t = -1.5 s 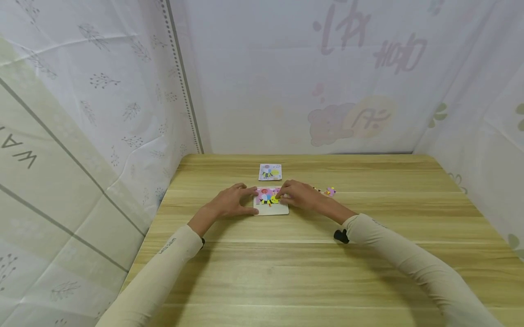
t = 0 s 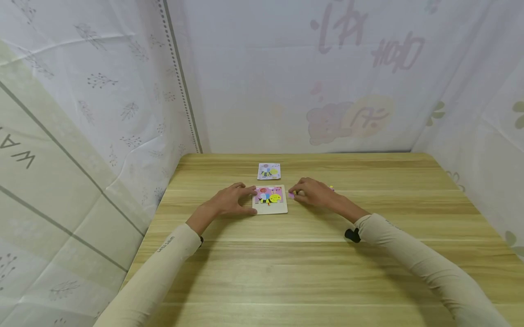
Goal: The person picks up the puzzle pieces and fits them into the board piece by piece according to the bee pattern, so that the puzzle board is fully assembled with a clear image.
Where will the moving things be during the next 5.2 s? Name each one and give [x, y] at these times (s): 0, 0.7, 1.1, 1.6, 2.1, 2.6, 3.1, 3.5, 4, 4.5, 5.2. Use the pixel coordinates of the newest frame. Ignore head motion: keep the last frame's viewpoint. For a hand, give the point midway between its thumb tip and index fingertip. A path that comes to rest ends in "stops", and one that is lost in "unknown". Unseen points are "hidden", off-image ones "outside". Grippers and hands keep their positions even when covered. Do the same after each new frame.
pink puzzle piece with bee tail: [292, 194] [282, 198] [271, 201] [261, 206] stops
pink puzzle piece with black stripes: [314, 190] [314, 190] [314, 190] [314, 190] [314, 190] [314, 190] [314, 190] [313, 190] [313, 189] [311, 191] [296, 197]
right hand: [287, 196] [277, 199] [265, 204] [257, 208] [254, 210] [254, 211] [268, 206] [284, 198] [303, 191] [306, 193] [291, 198]

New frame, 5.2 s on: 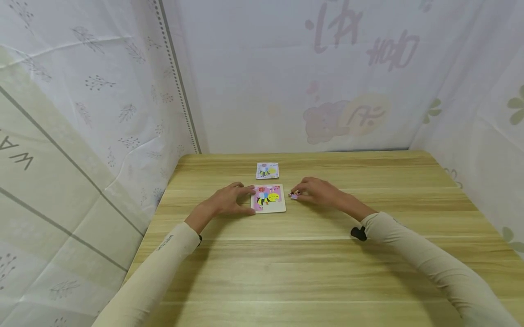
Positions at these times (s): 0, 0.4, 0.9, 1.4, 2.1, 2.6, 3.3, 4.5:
pink puzzle piece with black stripes: [294, 195] [285, 199] [273, 204] [267, 205] stops
right hand: [289, 197] [281, 201] [268, 206] [262, 208] [262, 209] [267, 207] [286, 203] [322, 190]

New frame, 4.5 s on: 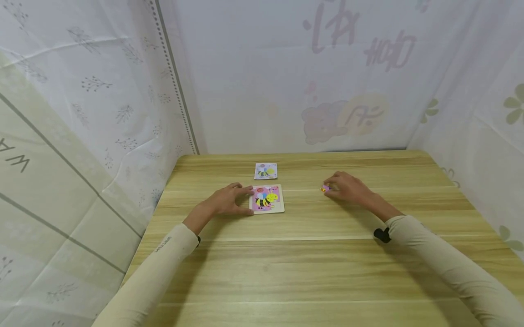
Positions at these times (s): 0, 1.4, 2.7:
pink and yellow puzzle piece: [325, 188] [297, 195] [275, 206]
right hand: [321, 190] [292, 198] [271, 209]

